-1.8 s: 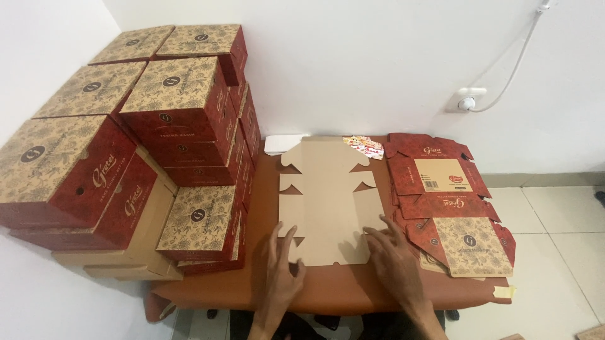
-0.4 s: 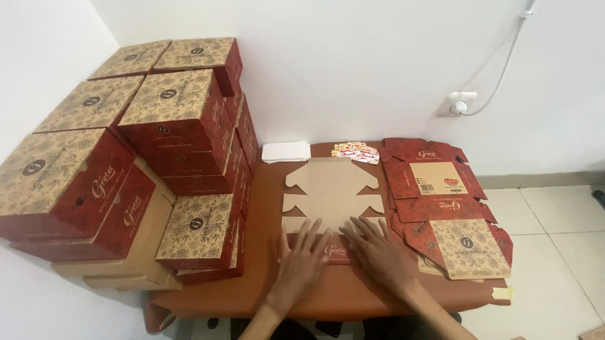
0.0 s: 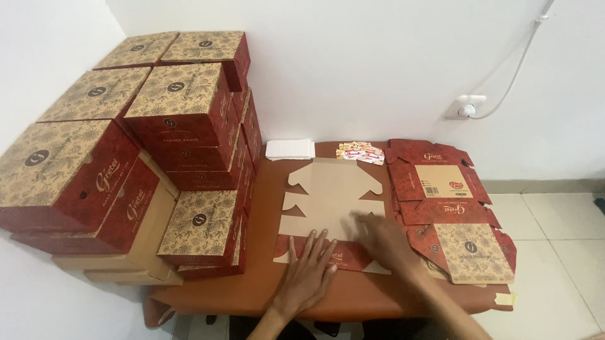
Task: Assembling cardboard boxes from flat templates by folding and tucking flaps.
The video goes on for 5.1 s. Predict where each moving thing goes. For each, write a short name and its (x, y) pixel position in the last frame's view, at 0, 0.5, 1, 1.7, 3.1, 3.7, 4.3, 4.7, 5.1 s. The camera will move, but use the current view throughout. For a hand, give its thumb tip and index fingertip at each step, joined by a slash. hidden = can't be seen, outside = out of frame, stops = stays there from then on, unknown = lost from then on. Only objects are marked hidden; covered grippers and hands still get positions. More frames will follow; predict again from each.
red and tan cardboard box: (334, 215) (337, 233) (346, 222) (344, 200) (355, 209) (356, 211) (352, 208) (346, 203) (348, 203)
left hand: (337, 266)/(336, 239) (332, 286)/(340, 257) (281, 231)/(289, 226) (299, 234)/(300, 225) (321, 236)/(321, 226) (321, 238)/(322, 231) (321, 239)/(327, 225) stops
right hand: (356, 223)/(351, 216) (365, 188)/(368, 171) (430, 206)/(425, 197) (335, 246)/(352, 243) (327, 231)/(324, 227) (379, 279)/(366, 231) (352, 231)/(355, 228) (341, 235)/(344, 231) (338, 235)/(336, 233)

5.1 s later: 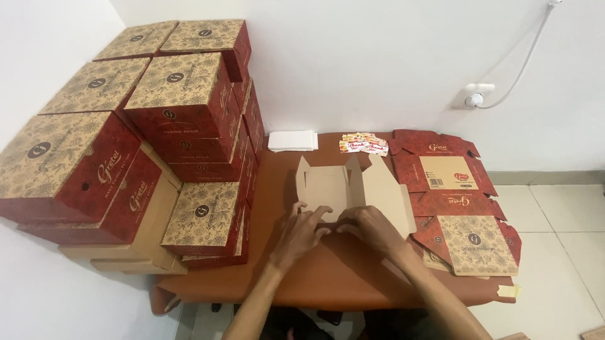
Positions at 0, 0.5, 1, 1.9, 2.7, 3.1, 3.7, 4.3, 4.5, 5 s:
red and tan cardboard box: (350, 195) (337, 193) (339, 203) (328, 194) (329, 190) (328, 187) (330, 192) (327, 190) stops
left hand: (324, 232)/(329, 213) (323, 232)/(326, 214) (325, 230)/(331, 207) (334, 260)/(336, 237) (347, 224)/(343, 222) (332, 219)/(339, 208) (310, 222)/(330, 211) (325, 218)/(320, 216) (328, 213)/(322, 209) (333, 223)/(334, 214)
right hand: (339, 227)/(337, 225) (337, 232)/(337, 215) (372, 217)/(368, 212) (344, 255)/(346, 234) (353, 232)/(355, 227) (359, 216)/(365, 214) (344, 223)/(352, 214) (349, 217)/(353, 211) (347, 217)/(351, 212) (343, 218)/(346, 212)

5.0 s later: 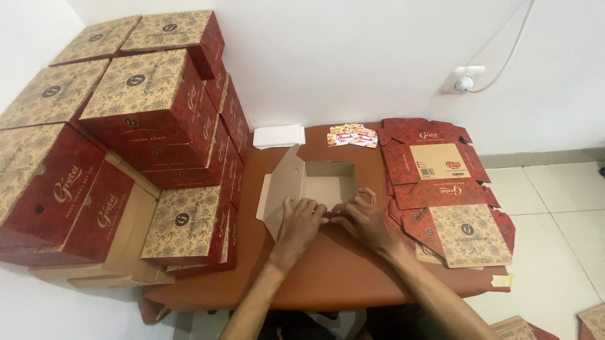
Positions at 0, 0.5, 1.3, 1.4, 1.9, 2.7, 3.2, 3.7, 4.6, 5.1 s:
red and tan cardboard box: (313, 189) (317, 195) (326, 220) (326, 220) (330, 217) (327, 218) (330, 218) (334, 225) (336, 210) (336, 209)
small thank-you card: hidden hidden (347, 132) (340, 125) (344, 230) (344, 230) (344, 230) (344, 230) hidden hidden
white folded paper napkin: hidden hidden hidden hidden hidden (268, 136) (285, 180) (328, 245) stops
left hand: (324, 221)/(323, 212) (305, 229)/(316, 226) (299, 220)/(293, 226) (298, 218)/(292, 225) (298, 219)/(297, 225) (297, 220)/(297, 226) (299, 220)/(299, 226) (277, 197)/(269, 189) (308, 215)/(298, 189) (303, 229)/(304, 199)
right hand: (332, 216)/(335, 210) (366, 183)/(366, 177) (350, 142)/(350, 139) (351, 132)/(350, 129) (330, 186)/(329, 184) (288, 145)/(292, 147) (336, 200)/(339, 195) (367, 195)/(373, 173) (368, 210)/(369, 180) (369, 221)/(362, 199)

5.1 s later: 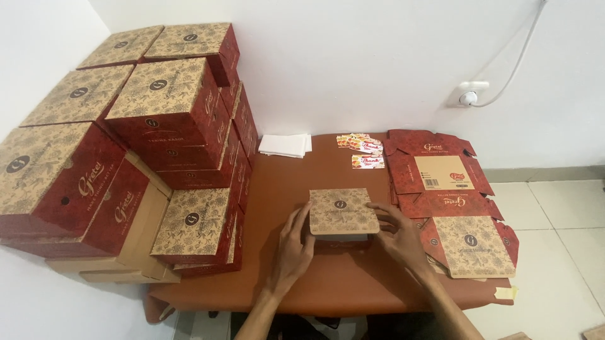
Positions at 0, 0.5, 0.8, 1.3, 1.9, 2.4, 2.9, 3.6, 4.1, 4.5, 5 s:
red and tan cardboard box: (341, 214) (337, 212) (337, 213) (336, 212) (337, 214) (326, 217) (208, 218) (177, 213) stops
flat red and tan box template: (449, 200) (449, 200) (449, 200) (449, 200) (449, 200) (449, 200) (449, 200) (449, 200) (449, 200) (451, 199) (444, 183)
left hand: (308, 233)/(311, 203) (319, 237)/(329, 224) (321, 239)/(330, 227) (326, 211)/(316, 187) (336, 225)/(308, 186) (325, 247)/(290, 210) (229, 272)/(190, 253) (274, 284)/(244, 274) (322, 268)/(310, 243) (320, 270)/(313, 249) (320, 270)/(312, 248)
right hand: (373, 228)/(367, 206) (355, 238)/(347, 219) (356, 239)/(347, 221) (341, 208)/(340, 187) (350, 208)/(363, 179) (340, 237)/(347, 199) (244, 230)/(228, 189) (315, 192)/(311, 184) (391, 189)/(418, 175) (410, 174)/(412, 191) (449, 140)/(444, 140)

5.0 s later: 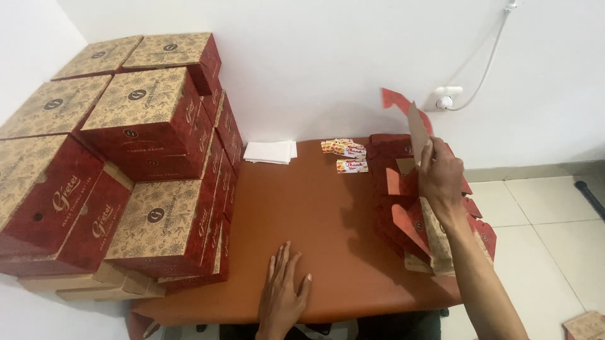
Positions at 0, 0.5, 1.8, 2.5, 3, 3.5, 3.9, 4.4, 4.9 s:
flat red and tan box template: (425, 184) (344, 176) (317, 188) stops
left hand: (309, 275)/(301, 254) (307, 222)/(288, 198) (304, 240)/(304, 224) (306, 235)/(314, 214) (307, 232)/(310, 215) (298, 230)/(300, 195) (310, 263)/(303, 243) (314, 244)/(302, 240) (311, 247)/(299, 241)
right hand: (428, 143)/(424, 142) (408, 153)/(405, 161) (341, 219)/(330, 219) (346, 229)/(334, 221) (350, 237)/(336, 222) (338, 239)/(326, 212) (344, 255)/(349, 242) (335, 239)/(341, 228) (335, 241)/(346, 230)

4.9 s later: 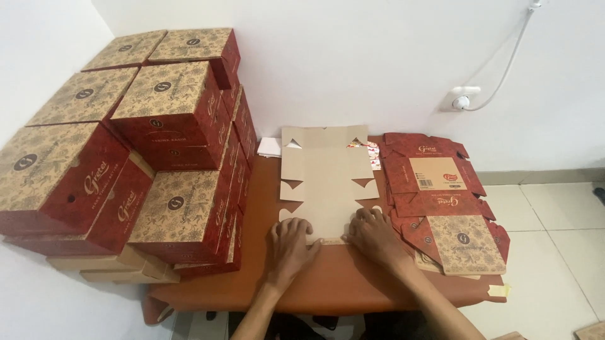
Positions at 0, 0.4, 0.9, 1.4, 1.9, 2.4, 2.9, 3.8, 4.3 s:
flat red and tan box template: (329, 186) (330, 186) (329, 185) (328, 184) (329, 184) (329, 185) (330, 198) (335, 222) (331, 223)
left hand: (320, 242)/(308, 236) (310, 223)/(284, 195) (314, 212)/(313, 189) (313, 206)/(320, 199) (324, 195)/(316, 168) (307, 212)/(290, 202) (316, 252)/(322, 242) (300, 218)/(293, 203) (306, 223)/(297, 205)
right hand: (344, 237)/(355, 227) (366, 203)/(367, 188) (350, 193)/(342, 184) (346, 189)/(342, 192) (349, 193)/(339, 173) (358, 231)/(352, 206) (368, 244)/(357, 237) (349, 199)/(353, 182) (331, 224)/(344, 190)

